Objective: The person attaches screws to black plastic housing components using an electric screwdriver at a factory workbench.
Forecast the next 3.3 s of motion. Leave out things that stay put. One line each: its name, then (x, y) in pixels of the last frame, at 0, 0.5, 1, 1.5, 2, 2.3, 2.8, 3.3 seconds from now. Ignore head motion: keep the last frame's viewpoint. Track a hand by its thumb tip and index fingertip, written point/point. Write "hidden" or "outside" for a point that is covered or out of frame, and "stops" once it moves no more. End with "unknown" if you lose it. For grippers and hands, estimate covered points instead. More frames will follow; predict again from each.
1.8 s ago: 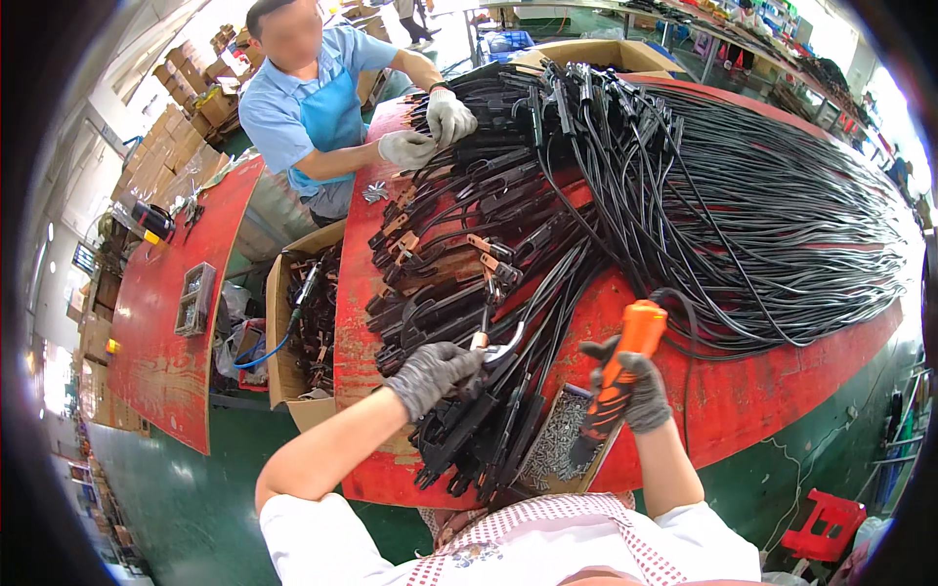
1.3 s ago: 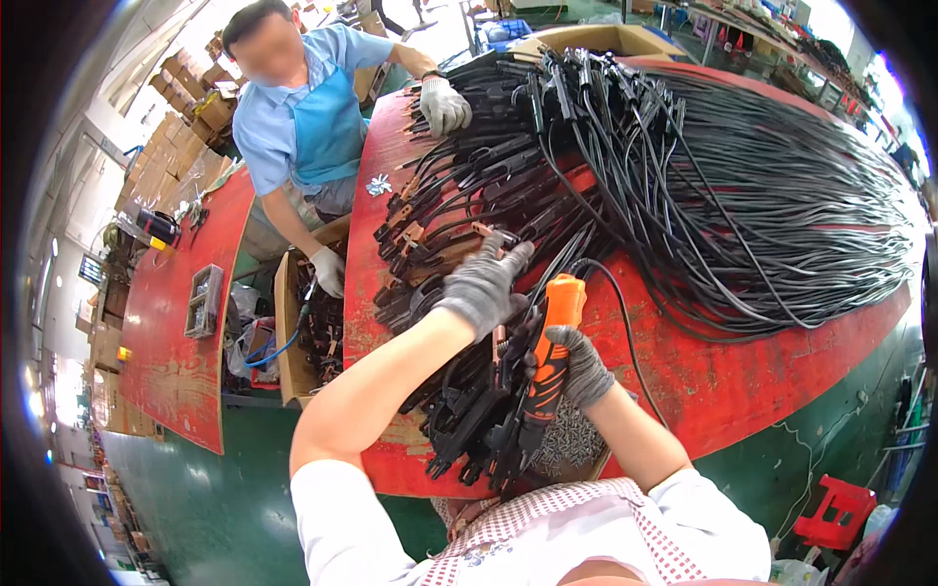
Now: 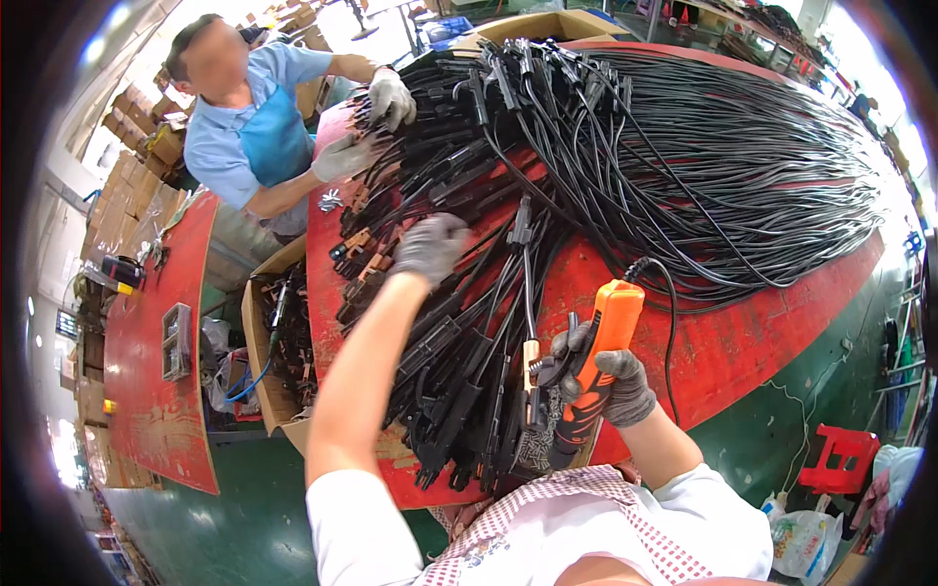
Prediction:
orange electric screwdriver: (594, 374) (598, 392) (625, 395) (664, 436) (627, 426) (606, 426) (593, 422) (649, 420)
black electrode holder with cable: (533, 378) (532, 378) (556, 372) (508, 377) (532, 379) stops
left hand: (458, 230)/(450, 229) (536, 259)/(521, 263) (545, 359)/(578, 368) (488, 376)/(538, 372) (521, 386)/(539, 389) (521, 388)/(533, 398) (518, 386)/(530, 396) (511, 387)/(537, 395)
right hand: (607, 359)/(576, 343) (607, 379)/(577, 361) (635, 377)/(607, 359) (665, 442)/(660, 402) (601, 446)/(598, 414) (574, 454)/(573, 417) (565, 449)/(566, 413) (662, 426)/(648, 374)

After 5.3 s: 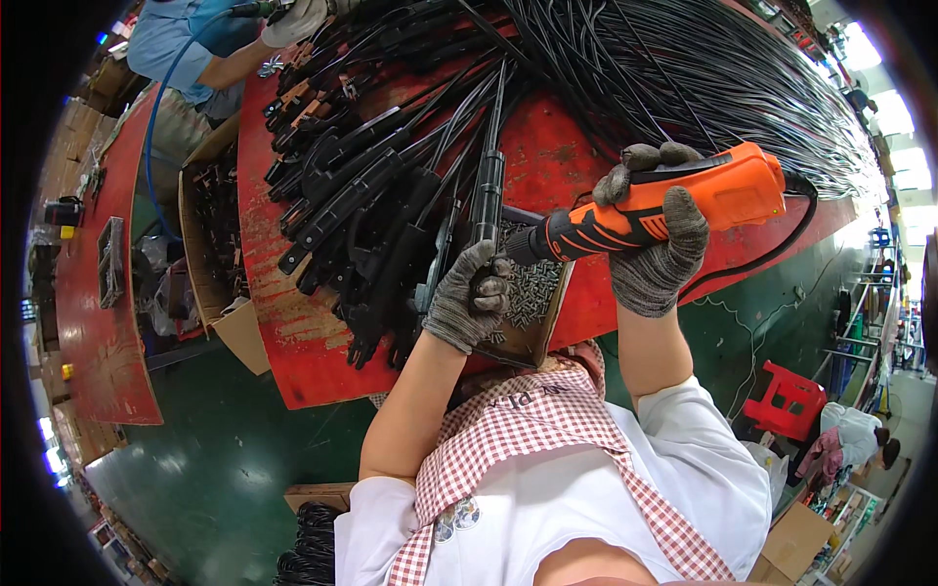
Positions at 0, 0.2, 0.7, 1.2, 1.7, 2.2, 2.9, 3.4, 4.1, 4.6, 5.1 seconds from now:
orange electric screwdriver: (652, 209) (654, 216) (644, 207) (602, 156) (585, 153) (694, 200) (649, 188) (639, 178) (628, 181) stops
black electrode holder with cable: (485, 223) (486, 222) (486, 218) (489, 231) (487, 240) (443, 176) hidden hidden hidden hidden hidden
black electrode holder with cable: hidden hidden hidden hidden hidden hidden hidden hidden (336, 132) (380, 135) (328, 137)
left hand: (481, 243)/(492, 253) (482, 244)/(490, 251) (480, 241)/(495, 247) (468, 233)/(499, 243) (467, 229)/(496, 237) (419, 183)/(433, 204) (349, 135)/(367, 98) (334, 134)/(348, 94) (320, 152)/(319, 144) (391, 168)/(370, 164) (315, 131)/(317, 121)
right hand: (682, 200)/(668, 143) (684, 210)/(668, 150) (669, 200)/(658, 142) (556, 190)/(544, 122) (528, 220)/(503, 149) (756, 202)/(736, 143) (671, 173)/(661, 147) (660, 160)/(649, 141) (648, 163)/(635, 145) stops

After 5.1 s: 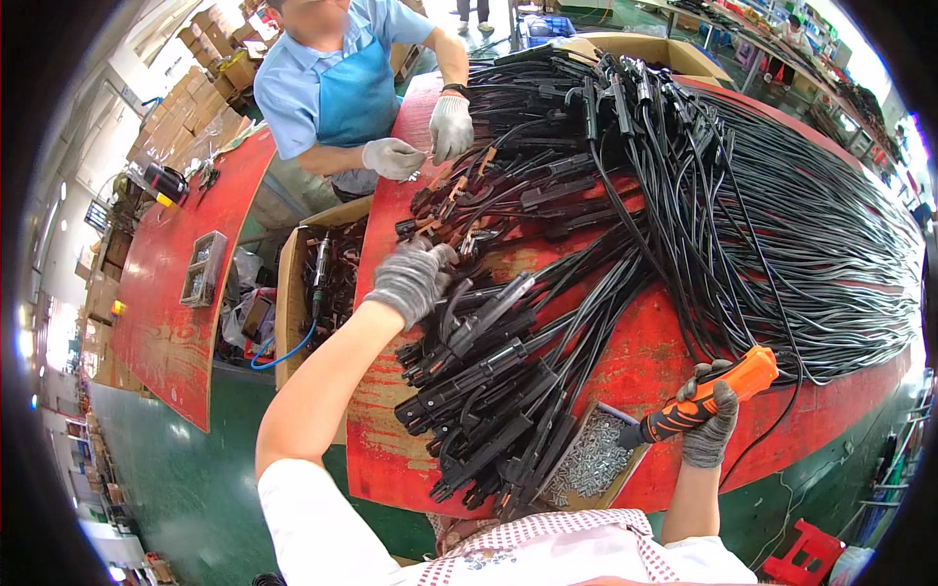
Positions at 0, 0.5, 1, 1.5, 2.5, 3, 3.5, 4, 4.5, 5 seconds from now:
orange electric screwdriver: (703, 400) (690, 395) (687, 391) (686, 391) (692, 415) (665, 452) (660, 461) (678, 450) (657, 461) (682, 468)
black electrode holder with cable: hidden (451, 253) (409, 287) (398, 277) (464, 294) (606, 445) (589, 429) (615, 424) (610, 422) (572, 416)
left hand: (444, 277)/(447, 264) (450, 267)/(474, 257) (414, 219)/(424, 190) (436, 265)/(403, 266) (480, 279)/(473, 300) (612, 421)/(619, 418) (601, 240)/(576, 246) (608, 314)/(613, 320) (591, 383)/(609, 389) (545, 400)/(582, 410)
right hand: (721, 388)/(717, 363) (707, 380)/(705, 359) (705, 377)/(705, 354) (702, 379)/(701, 358) (707, 403)/(701, 382) (682, 439)/(661, 418) (676, 448)/(653, 427) (701, 426)/(674, 408) (679, 433)/(655, 419) (705, 449)/(690, 425)

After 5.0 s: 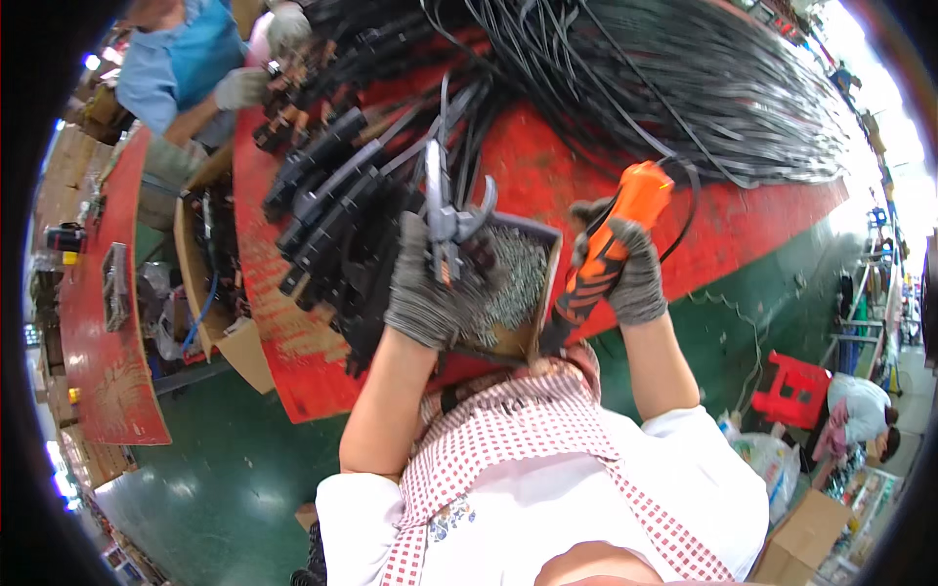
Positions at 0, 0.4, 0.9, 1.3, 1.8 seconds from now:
orange electric screwdriver: (605, 256) (632, 279) (605, 279) (593, 286) (590, 283)
left hand: (413, 216)/(460, 218) (419, 231)/(466, 223) (417, 238)/(450, 252) (417, 239)/(450, 261) (417, 237)/(450, 260)
right hand: (621, 223)/(596, 209) (626, 277)/(633, 235) (585, 285)/(574, 253) (562, 300)/(552, 272) (572, 289)/(559, 258)

